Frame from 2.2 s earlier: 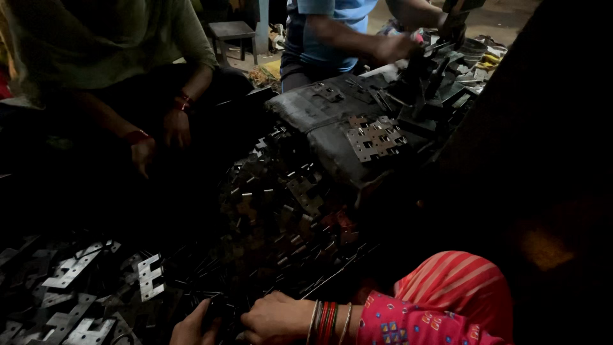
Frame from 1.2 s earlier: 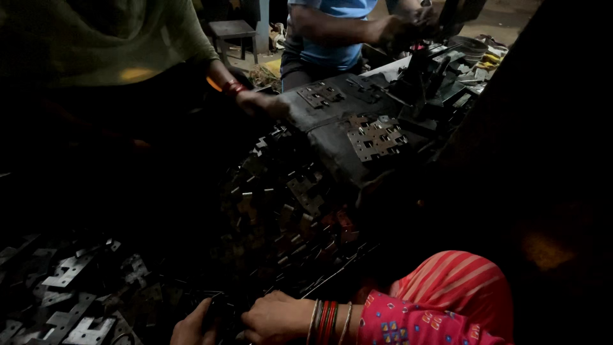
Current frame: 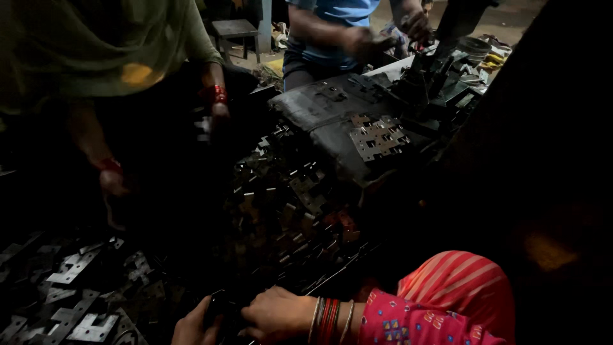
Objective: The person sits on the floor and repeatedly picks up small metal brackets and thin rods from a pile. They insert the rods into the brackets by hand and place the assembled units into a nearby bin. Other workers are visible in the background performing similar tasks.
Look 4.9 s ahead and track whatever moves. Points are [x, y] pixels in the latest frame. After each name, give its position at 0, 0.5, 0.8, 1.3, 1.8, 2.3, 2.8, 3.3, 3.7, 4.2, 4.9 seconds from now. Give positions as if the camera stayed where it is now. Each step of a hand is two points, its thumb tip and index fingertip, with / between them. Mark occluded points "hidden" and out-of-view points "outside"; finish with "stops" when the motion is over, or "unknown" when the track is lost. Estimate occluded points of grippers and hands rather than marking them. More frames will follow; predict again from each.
assembled metal hinge: [309, 192] [309, 192] [308, 191] [307, 190] [292, 202] [296, 152] [342, 122] hidden hidden hidden hidden
assembled metal hinge: hidden hidden hidden hidden hidden [313, 197] [313, 197] [313, 197] [309, 192] [322, 138] hidden
notched metal bracket: [222, 309] [210, 301] [207, 301] [209, 301] [209, 302] [206, 303] [200, 308] [198, 307] [200, 305] [201, 307] [192, 303]
left hand: [219, 315]/[218, 295] [217, 308]/[215, 293] [214, 310]/[217, 294] [216, 311]/[220, 296] [215, 310]/[217, 295] [213, 309]/[211, 292] [206, 314]/[201, 296] [206, 314]/[210, 305] [209, 311]/[209, 298] [206, 315]/[204, 302] [203, 308]/[198, 297]
right hand: [246, 335]/[264, 324] [241, 274]/[260, 272] [285, 215]/[300, 194] [298, 227]/[306, 208] [295, 209]/[301, 200] [300, 158]/[304, 149] [343, 120]/[351, 116] [312, 160]/[324, 155] [306, 198]/[322, 183] [317, 131]/[326, 116] [292, 149]/[309, 139]

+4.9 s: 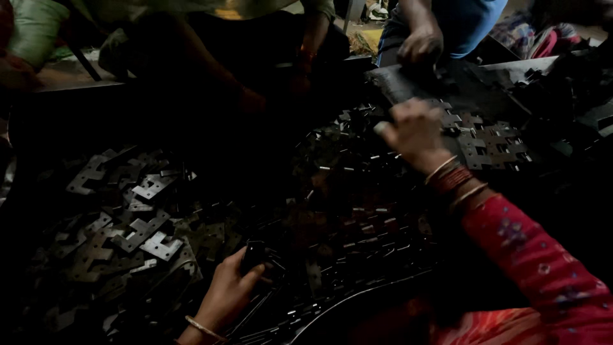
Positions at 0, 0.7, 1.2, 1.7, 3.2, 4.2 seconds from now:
notched metal bracket: [254, 258] [236, 250] [229, 255] [238, 256] [431, 102] hidden
notched metal bracket: hidden [310, 183] [242, 263] [251, 245] [439, 100] hidden
notched metal bracket: hidden hidden hidden hidden [146, 241] [155, 229]
left hand: [263, 265]/[259, 254] [251, 246]/[259, 238] [200, 237]/[242, 234] [217, 220]/[245, 237] [167, 269]/[163, 271] [121, 225]/[166, 225]
right hand: [379, 131]/[400, 124] [326, 173]/[323, 177] [240, 298]/[236, 260] [258, 255]/[254, 249] [429, 103]/[433, 99] [308, 247]/[298, 243]

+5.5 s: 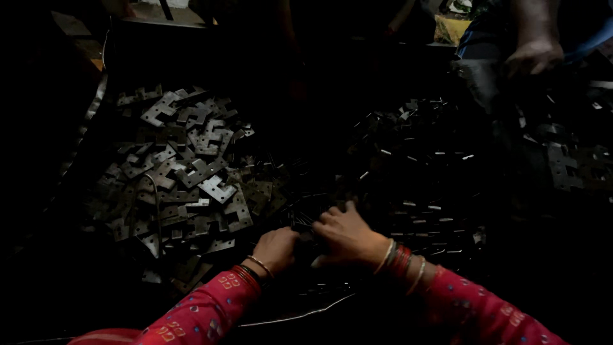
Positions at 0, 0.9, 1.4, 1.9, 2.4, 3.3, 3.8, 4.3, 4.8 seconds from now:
notched metal bracket: [303, 241] [276, 205] [283, 194] [295, 187] [337, 157] hidden hidden hidden hidden
notched metal bracket: hidden [287, 209] [297, 192] [308, 183] [349, 154] hidden hidden hidden hidden
notched metal bracket: hidden hidden hidden hidden [232, 160] [282, 156] [277, 178] [281, 197] [284, 209]
notched metal bracket: hidden hidden hidden hidden hidden hidden hidden [325, 198] [325, 175]
left hand: [296, 249]/[296, 245] [267, 184]/[290, 194] [283, 179]/[301, 186] [250, 202]/[249, 197] [242, 165]/[245, 169] [267, 159]/[275, 150] [280, 189]/[293, 164] [278, 248]/[277, 244] [294, 222]/[294, 216]
right hand: [318, 264]/[319, 230] [291, 223]/[291, 212] [299, 207]/[294, 201] [310, 189]/[308, 187] [351, 157]/[349, 155] [436, 127]/[448, 122] [336, 254]/[332, 243] [339, 201]/[339, 194] [345, 163]/[341, 158]

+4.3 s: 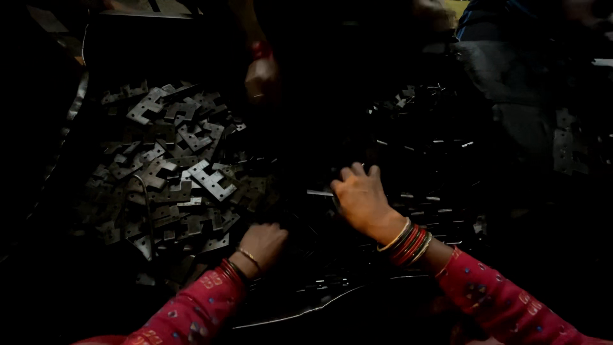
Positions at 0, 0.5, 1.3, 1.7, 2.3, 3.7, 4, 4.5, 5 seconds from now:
notched metal bracket: [279, 195] [283, 208] [289, 208] [280, 195] [308, 165] hidden hidden hidden hidden
notched metal bracket: [324, 196] [323, 172] [312, 198] [293, 189] [320, 161] hidden hidden hidden hidden
notched metal bracket: hidden hidden hidden hidden hidden [263, 176] [306, 229] [301, 217] [296, 203]
left hand: [277, 246]/[277, 242] [293, 220]/[292, 214] [294, 192]/[312, 199] [274, 168]/[298, 181] [253, 200]/[258, 181] [278, 170]/[280, 190] [293, 245]/[296, 234] [300, 247]/[303, 237] [305, 197]/[315, 200]
right hand: [337, 198]/[338, 190] [343, 160]/[339, 154] [314, 187]/[313, 170] [303, 209]/[298, 200] [323, 178]/[320, 171] [371, 210]/[372, 209] [360, 179]/[358, 176] [329, 213]/[329, 201] [335, 174]/[333, 171]

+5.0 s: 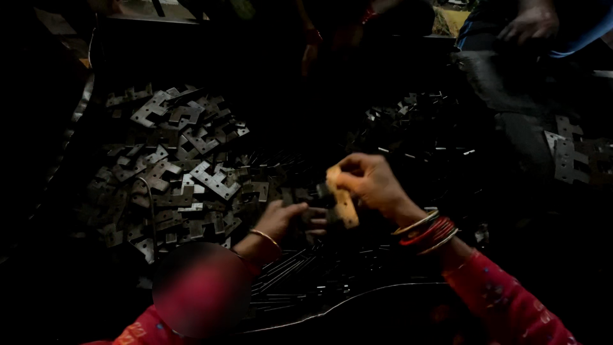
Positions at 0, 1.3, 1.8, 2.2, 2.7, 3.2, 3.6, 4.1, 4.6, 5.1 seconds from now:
notched metal bracket: [295, 206] [307, 191] [430, 94] hidden hidden hidden hidden hidden hidden hidden
notched metal bracket: [342, 196] [318, 186] [442, 92] hidden hidden hidden hidden hidden hidden hidden
notched metal bracket: hidden hidden [238, 148] [257, 146] [267, 179] [284, 220] [282, 193] [311, 216] [299, 200] [315, 187]
notched metal bracket: hidden hidden hidden hidden hidden [333, 198] [346, 196] [330, 196] [311, 197] [327, 186]
left hand: [304, 200]/[314, 203] [233, 184]/[232, 179] [233, 139]/[242, 146] [249, 160]/[242, 138] [273, 168]/[287, 179] [274, 220]/[272, 217] [290, 222]/[293, 192] [302, 194]/[334, 221] [289, 178]/[307, 189] [257, 193]/[256, 184]
right hand: [334, 177]/[333, 174] [314, 198]/[313, 191] [434, 109]/[446, 100] [525, 105]/[562, 99] [355, 253]/[362, 250] [354, 200]/[356, 198] [345, 199]/[349, 191] [327, 218]/[308, 209] [305, 210]/[299, 207] [321, 194]/[322, 192]

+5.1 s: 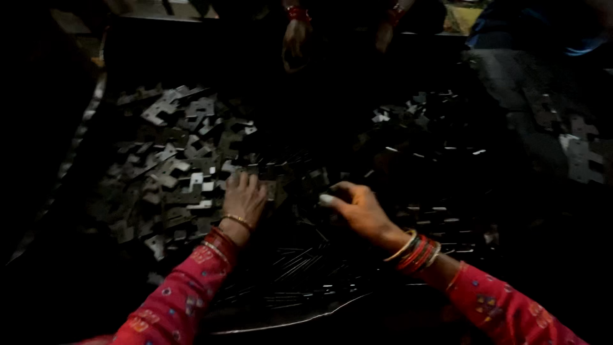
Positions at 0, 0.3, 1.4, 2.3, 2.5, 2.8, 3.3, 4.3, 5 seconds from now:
notched metal bracket: [318, 190] [344, 170] hidden hidden hidden hidden hidden hidden hidden
notched metal bracket: [329, 189] [356, 170] hidden hidden hidden hidden hidden hidden hidden
notched metal bracket: hidden [255, 170] [315, 215] hidden hidden hidden [302, 211] [320, 177] [524, 98]
notched metal bracket: hidden hidden hidden hidden hidden [335, 191] [335, 204] [332, 176] [540, 95]
left hand: [260, 197]/[259, 187] [253, 170]/[249, 166] [332, 223]/[336, 222] [310, 270]/[314, 257] [312, 267]/[314, 258] [322, 272]/[320, 259] [308, 198]/[322, 206] [276, 206]/[263, 196] [272, 173]/[274, 169]
right hand: [323, 197]/[325, 195] [348, 168]/[350, 163] [388, 186]/[398, 183] [349, 191]/[355, 182] [342, 223]/[342, 207] [339, 191]/[343, 185] [336, 192]/[336, 184] [328, 192]/[328, 187] [538, 97]/[552, 94]

